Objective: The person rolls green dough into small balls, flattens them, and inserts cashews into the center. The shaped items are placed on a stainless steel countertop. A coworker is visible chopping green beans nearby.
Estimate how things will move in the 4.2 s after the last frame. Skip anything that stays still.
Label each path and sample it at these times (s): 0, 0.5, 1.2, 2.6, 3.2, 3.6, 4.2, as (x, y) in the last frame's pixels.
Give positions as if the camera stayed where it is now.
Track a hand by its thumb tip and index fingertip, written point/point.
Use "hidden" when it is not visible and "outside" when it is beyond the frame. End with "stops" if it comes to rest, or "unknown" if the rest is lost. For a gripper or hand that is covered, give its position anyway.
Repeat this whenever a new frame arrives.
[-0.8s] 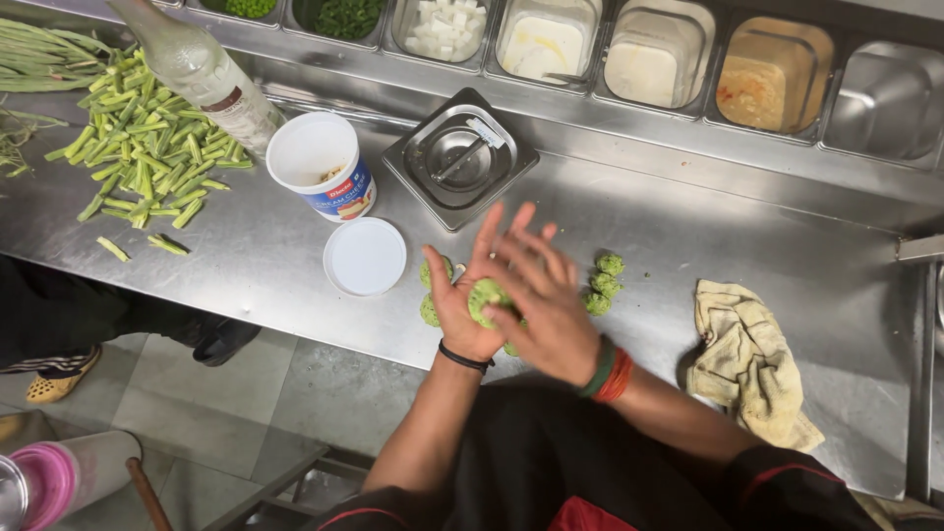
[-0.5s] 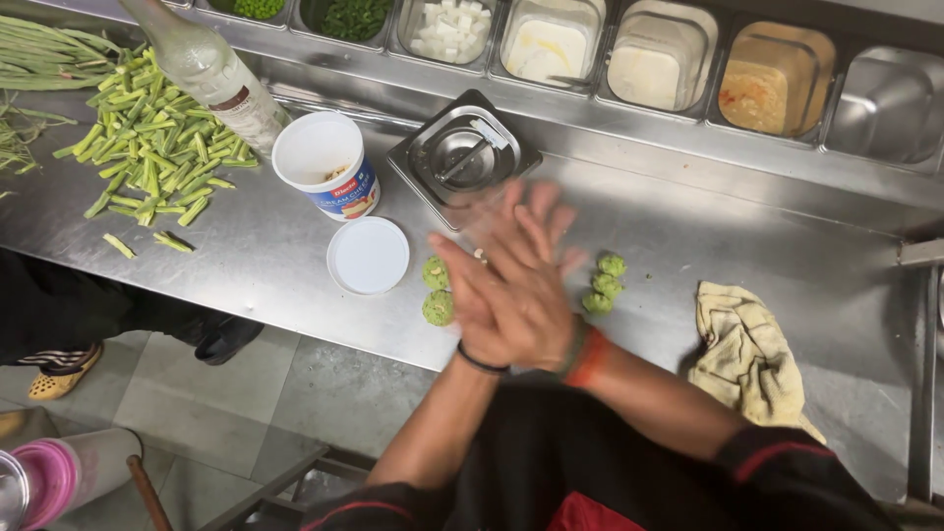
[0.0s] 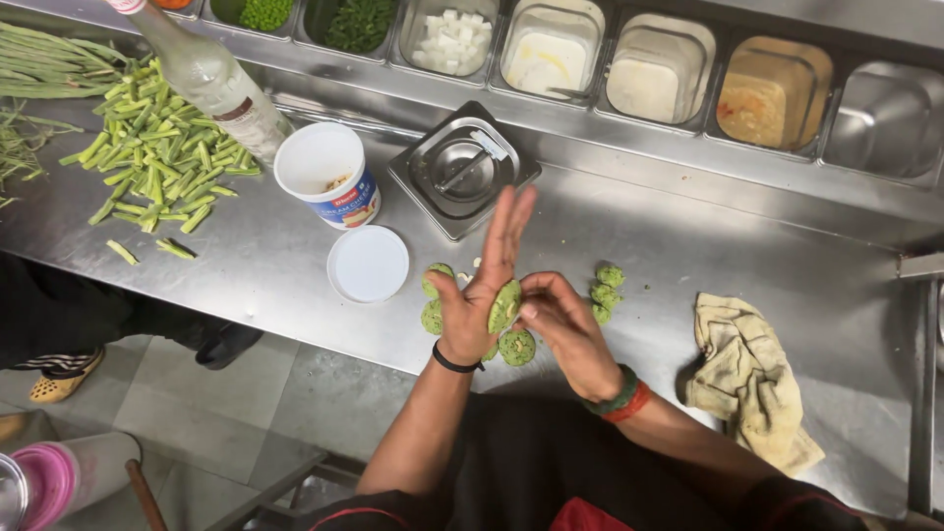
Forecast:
green dough patty: (504, 305) (513, 321) (518, 308) (547, 283) stops
left hand: (425, 285)/(506, 190) (485, 271)/(545, 235) (470, 263)/(515, 232) (412, 274)/(437, 270) (522, 245)/(545, 237) (510, 247)/(534, 183) (527, 208)/(516, 141)
right hand: (527, 310)/(518, 293) (514, 325)/(503, 305) (522, 309)/(527, 299) (591, 255)/(596, 244) (617, 276)/(600, 262) (573, 281)/(547, 224) (574, 244)/(534, 187)

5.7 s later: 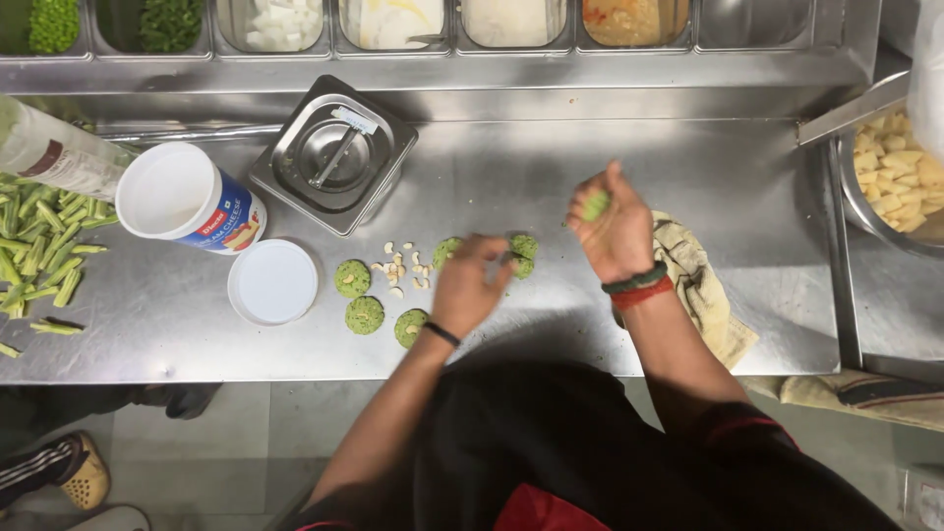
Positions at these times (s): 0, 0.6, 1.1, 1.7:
green dough ball: (594, 204) (556, 268) (606, 243) (559, 230)
left hand: (513, 262)/(505, 245) (513, 270)/(517, 257) (526, 281)/(524, 259) (466, 235)/(461, 217)
right hand: (616, 171)/(601, 196) (530, 274)/(524, 257) (598, 221)/(592, 221) (569, 205)/(559, 218)

